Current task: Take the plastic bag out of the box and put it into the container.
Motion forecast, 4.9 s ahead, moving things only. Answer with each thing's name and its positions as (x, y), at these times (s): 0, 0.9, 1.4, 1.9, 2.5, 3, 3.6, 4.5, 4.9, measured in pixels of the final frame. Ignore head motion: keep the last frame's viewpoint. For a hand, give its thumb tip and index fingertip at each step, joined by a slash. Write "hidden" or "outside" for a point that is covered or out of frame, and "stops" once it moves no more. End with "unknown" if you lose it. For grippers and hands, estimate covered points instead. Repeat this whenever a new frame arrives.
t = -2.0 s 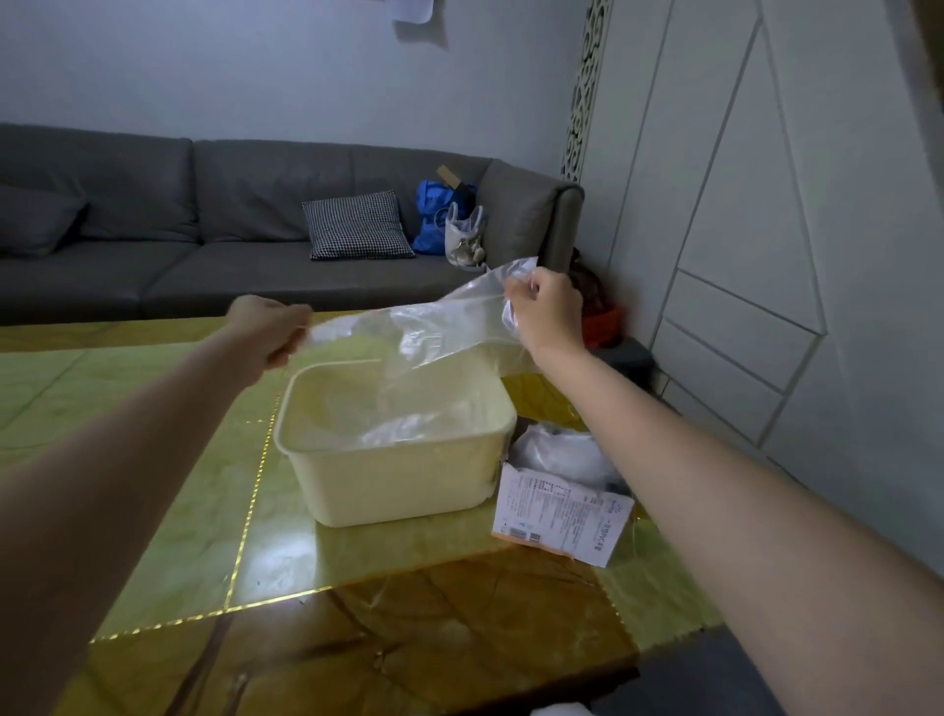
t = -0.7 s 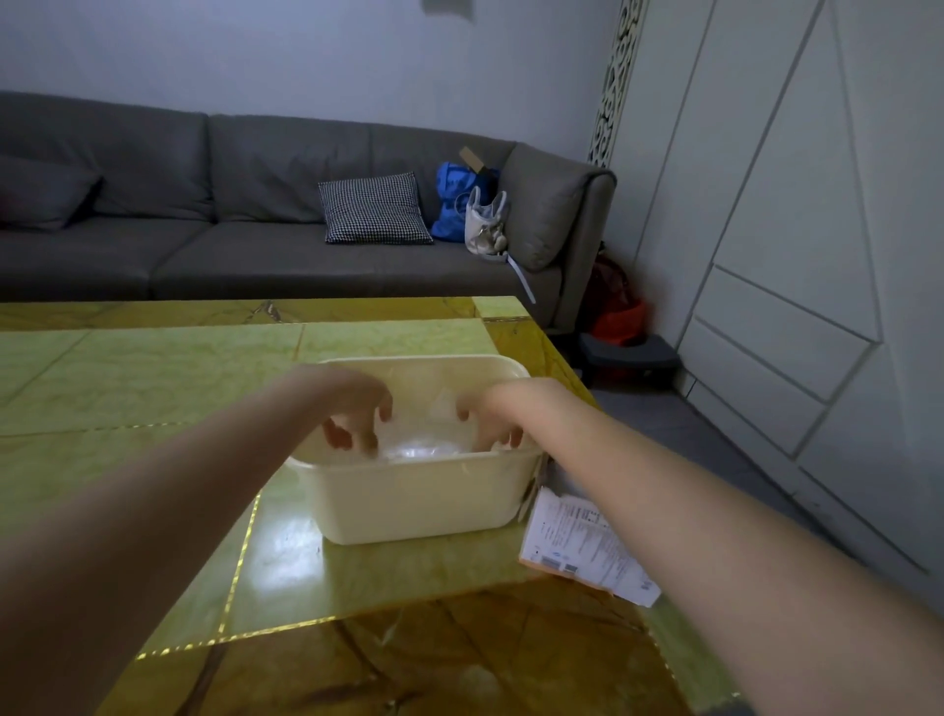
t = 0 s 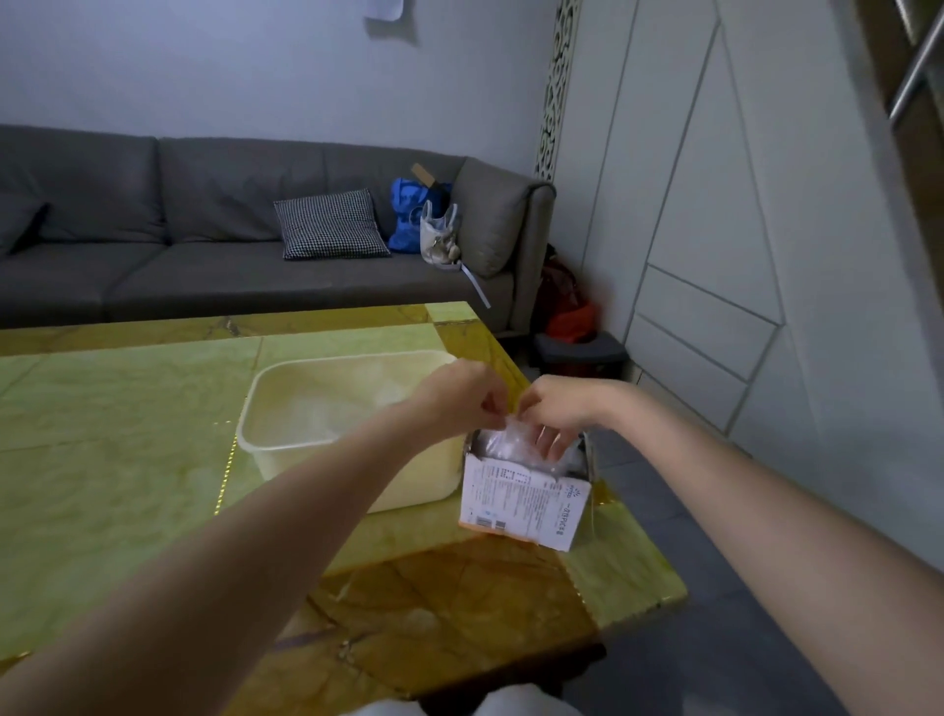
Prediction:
clear plastic bag: (515, 440) (494, 350) (380, 357) (382, 412) (375, 424) hidden hidden hidden hidden
clear plastic bag: hidden hidden hidden hidden hidden hidden (504, 440) (509, 423) (510, 415)
left hand: (501, 413)/(498, 409) (500, 370)/(497, 382) (297, 348)/(282, 368) (333, 450)/(352, 402) (326, 447)/(338, 413) (476, 410)/(494, 395) (504, 401)/(498, 403) (493, 396)/(493, 388) (496, 391)/(491, 357)
right hand: (530, 421)/(521, 431) (468, 309)/(477, 320) (475, 300)/(473, 315) (438, 373)/(421, 369) (414, 432)/(409, 404) (493, 400)/(515, 402) (537, 438)/(523, 453) (496, 438)/(526, 425) (492, 396)/(510, 433)

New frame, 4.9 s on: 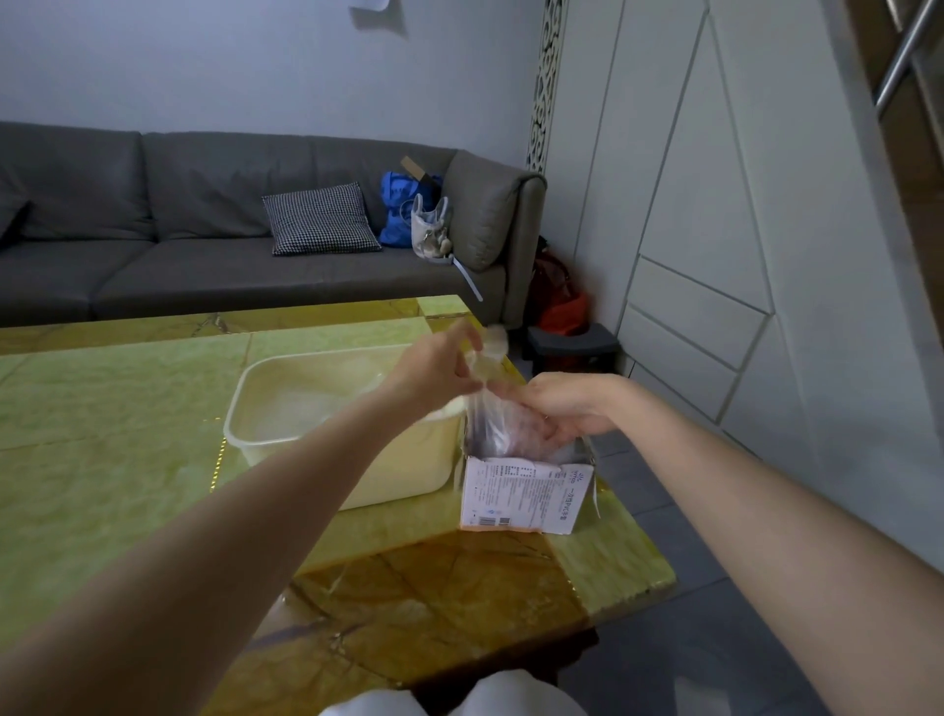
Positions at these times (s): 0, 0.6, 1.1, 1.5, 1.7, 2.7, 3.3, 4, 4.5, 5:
clear plastic bag: (499, 406) (471, 333) (434, 362) (363, 338) (344, 359) (359, 417) hidden hidden hidden hidden
clear plastic bag: hidden hidden hidden hidden hidden hidden hidden (488, 398) (463, 348) (456, 312)
left hand: (484, 383)/(479, 349) (435, 311)/(410, 267) (426, 328)/(431, 319) (279, 330)/(271, 343) (249, 312)/(234, 322) (315, 440)/(333, 401) (439, 393)/(463, 362) (478, 333)/(469, 342) (429, 255)/(421, 268) (436, 326)/(438, 336)
right hand: (480, 388)/(499, 424) (482, 302)/(496, 320) (417, 299)/(391, 278) (453, 296)/(440, 273) (433, 346)/(426, 314) (405, 421)/(392, 414) (479, 369)/(478, 373) (537, 460)/(502, 462) (474, 312)/(473, 327) (486, 225)/(483, 237)

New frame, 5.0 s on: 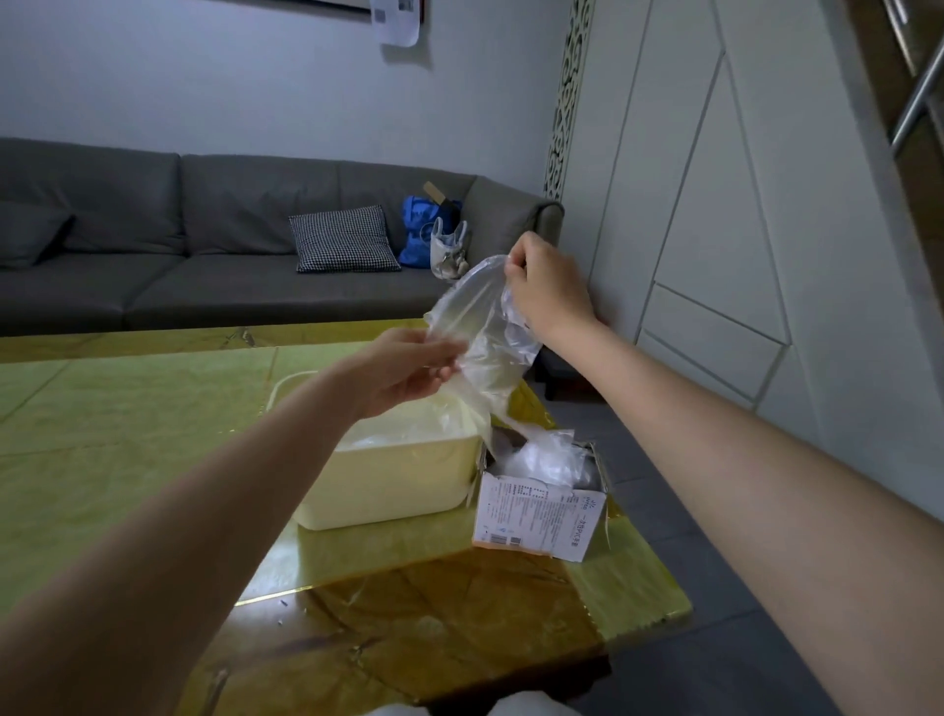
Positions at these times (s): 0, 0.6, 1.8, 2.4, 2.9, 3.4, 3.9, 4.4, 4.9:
clear plastic bag: (484, 337) (394, 405) hidden hidden hidden hidden hidden hidden hidden
clear plastic bag: hidden hidden hidden (535, 449) (514, 444) (519, 360) (455, 335) (390, 324) (399, 403)
left hand: (465, 349)/(466, 359) (371, 372)/(376, 346) (426, 391)/(442, 389) (513, 438)/(508, 435) (487, 407)/(496, 416) (436, 268)/(457, 285) (365, 304)/(398, 319) (366, 325)/(361, 334) (418, 418)/(402, 363)
right hand: (514, 255)/(511, 267) (460, 345)/(459, 354) (497, 384)/(496, 388) (515, 424)/(528, 435) (520, 416)/(530, 433) (522, 284)/(509, 347) (497, 304)/(503, 310) (454, 268)/(449, 272) (459, 367)/(452, 366)

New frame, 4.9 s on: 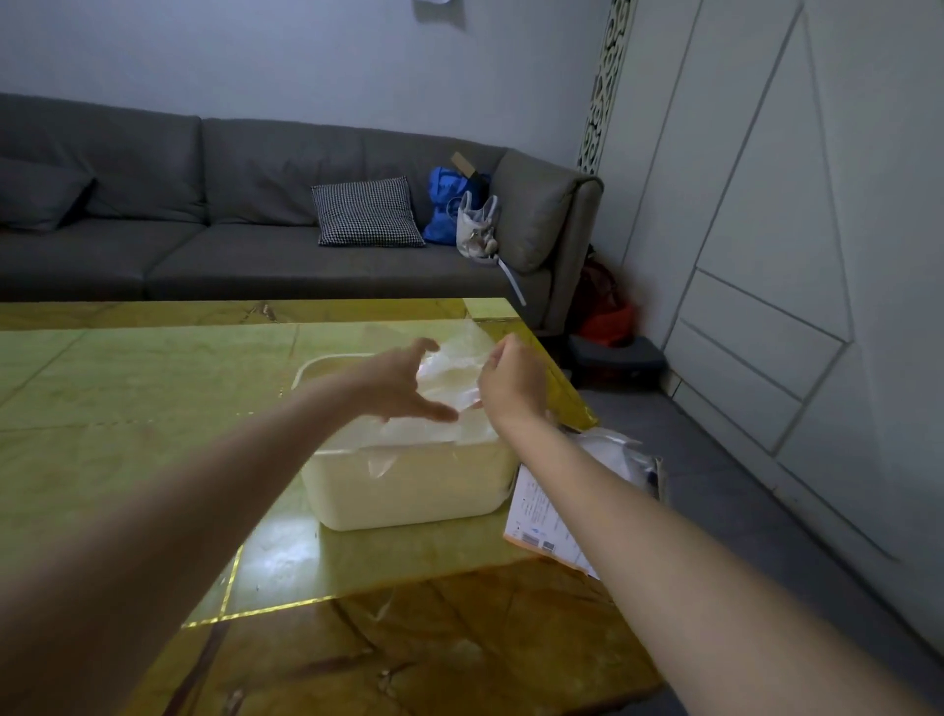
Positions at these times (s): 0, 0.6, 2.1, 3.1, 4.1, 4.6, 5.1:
clear plastic bag: (435, 396) (424, 423) hidden hidden hidden hidden hidden
clear plastic bag: hidden hidden (558, 455) (563, 327) (429, 421) (416, 428) hidden
left hand: (459, 415)/(440, 351) (350, 432)/(370, 392) (564, 424)/(554, 423) (565, 302)/(547, 294) (372, 460)/(397, 389) (368, 452)/(387, 408) (516, 397)/(520, 383)
right hand: (504, 358)/(496, 356) (495, 397)/(481, 386) (598, 472)/(583, 483) (540, 242)/(540, 251) (490, 382)/(478, 381) (464, 439)/(454, 427) (557, 350)/(562, 369)

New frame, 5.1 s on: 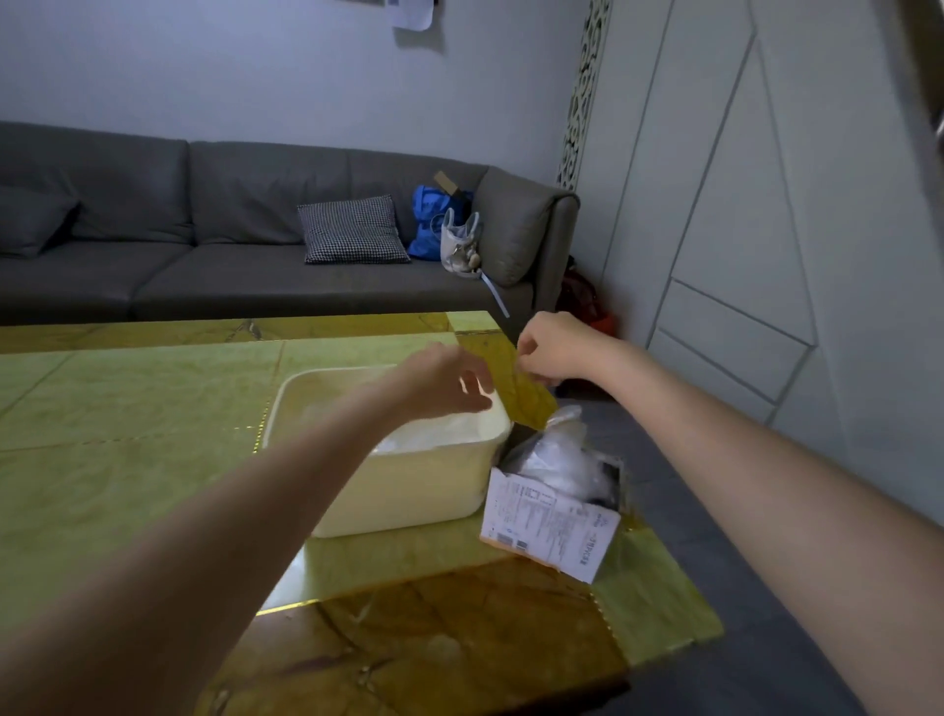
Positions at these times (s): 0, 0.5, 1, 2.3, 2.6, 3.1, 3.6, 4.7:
clear plastic bag: hidden (559, 449) (550, 445) (432, 336) (382, 386) (413, 429) (396, 425) hidden
left hand: (486, 404)/(490, 391) (545, 425)/(544, 421) (546, 414)/(539, 409) (409, 327)/(416, 337) (277, 297)/(266, 310) (354, 461)/(387, 416) (350, 445)/(368, 397) (530, 421)/(530, 429)
right hand: (524, 358)/(529, 376) (573, 391)/(563, 413) (565, 416)/(560, 440) (479, 263)/(481, 275) (451, 338)/(453, 351) (442, 378)/(451, 382) (447, 441)/(442, 423) (555, 417)/(549, 442)

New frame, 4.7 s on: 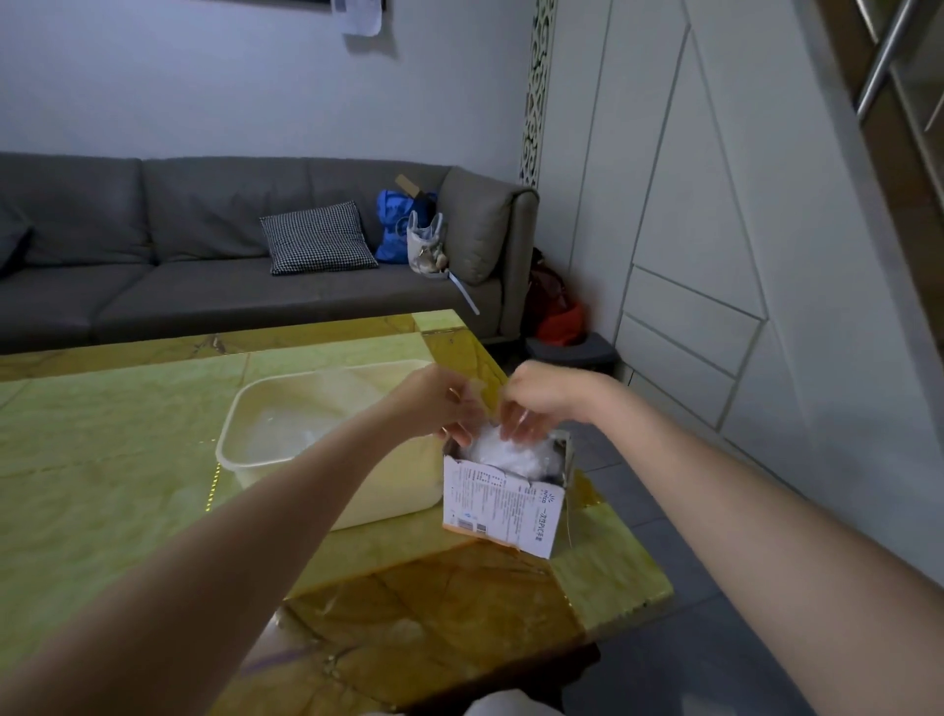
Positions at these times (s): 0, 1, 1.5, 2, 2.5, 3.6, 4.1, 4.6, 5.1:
clear plastic bag: (494, 435) (445, 323) (332, 365) (368, 427) (357, 433) hidden hidden hidden hidden
clear plastic bag: hidden hidden hidden hidden hidden hidden (520, 442) (487, 427) (489, 373)
left hand: (475, 409)/(473, 416) (437, 298)/(444, 314) (252, 341)/(246, 358) (320, 463)/(342, 406) (313, 466)/(325, 420) (513, 438)/(495, 400) (520, 446)/(479, 454) (475, 376)/(472, 390) (423, 257)/(440, 286)
right hand: (501, 404)/(497, 428) (442, 302)/(445, 306) (406, 304)/(410, 327) (392, 381)/(405, 376) (410, 438)/(397, 429) (507, 401)/(515, 399) (519, 404)/(508, 415) (510, 420)/(500, 431) (506, 323)/(503, 362)

